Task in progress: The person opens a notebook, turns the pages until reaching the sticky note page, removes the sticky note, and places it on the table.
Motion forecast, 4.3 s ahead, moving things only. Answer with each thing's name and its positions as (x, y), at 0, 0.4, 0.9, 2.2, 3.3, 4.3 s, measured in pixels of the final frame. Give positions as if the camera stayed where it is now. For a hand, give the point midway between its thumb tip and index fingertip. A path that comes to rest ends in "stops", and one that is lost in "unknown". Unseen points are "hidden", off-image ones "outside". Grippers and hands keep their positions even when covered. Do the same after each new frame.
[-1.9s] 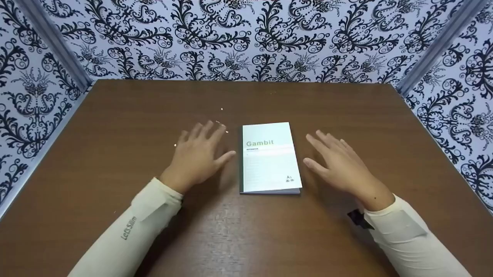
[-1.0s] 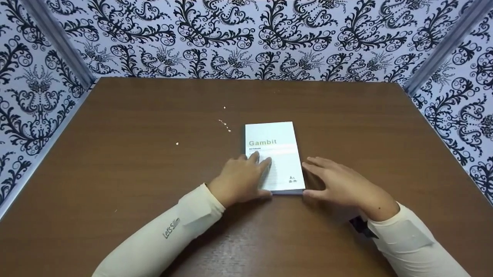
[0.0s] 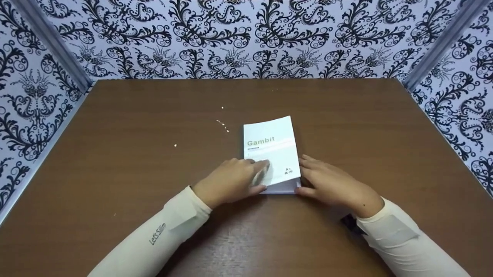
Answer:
white Gambit notebook: (271, 155) (271, 154) (267, 156) (252, 156) (241, 158) (240, 160)
left hand: (268, 180) (269, 173) (262, 159) (228, 152) (234, 175) (243, 180)

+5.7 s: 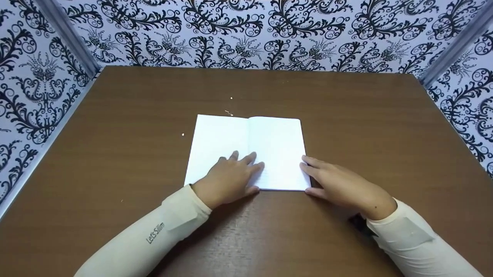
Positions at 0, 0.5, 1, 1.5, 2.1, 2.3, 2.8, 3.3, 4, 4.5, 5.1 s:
left hand: (262, 178) (262, 178) (260, 177) (261, 177) (259, 176) (260, 175) (261, 172) (260, 170) (256, 166) (252, 166) (242, 160)

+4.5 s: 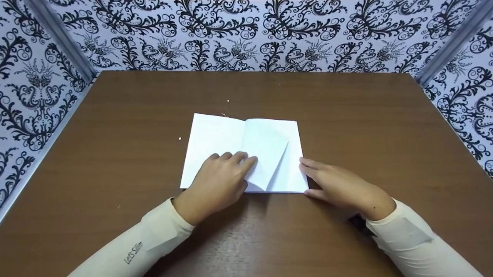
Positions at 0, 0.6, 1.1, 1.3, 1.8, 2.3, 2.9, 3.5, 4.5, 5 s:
left hand: (249, 169) (239, 164) (225, 161) (219, 162) (204, 165) (192, 170) (187, 177) (185, 181) (188, 185) (188, 184)

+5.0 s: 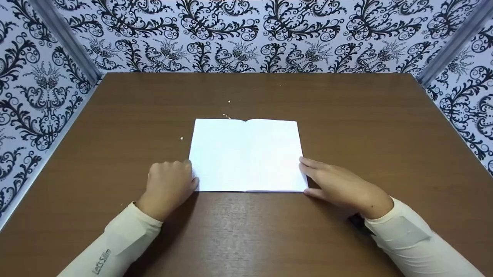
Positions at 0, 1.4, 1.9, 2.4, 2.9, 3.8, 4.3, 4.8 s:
left hand: (189, 182) (259, 168) (272, 178) (268, 181) (266, 181) (265, 179) (259, 180) (258, 180)

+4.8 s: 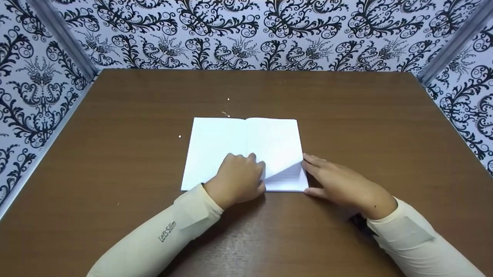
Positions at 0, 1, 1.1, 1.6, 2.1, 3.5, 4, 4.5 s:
left hand: (258, 179) (265, 169) (266, 167) (263, 162) (254, 150) (201, 158) (190, 166) (188, 171)

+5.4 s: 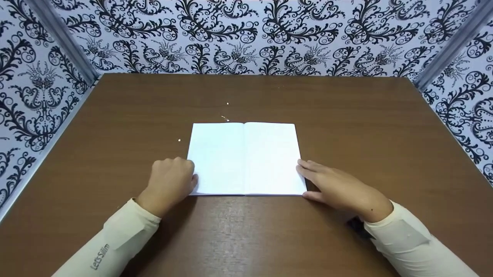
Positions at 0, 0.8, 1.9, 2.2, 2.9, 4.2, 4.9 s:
left hand: (189, 179) (186, 183) (229, 175) (241, 175) (259, 185) stops

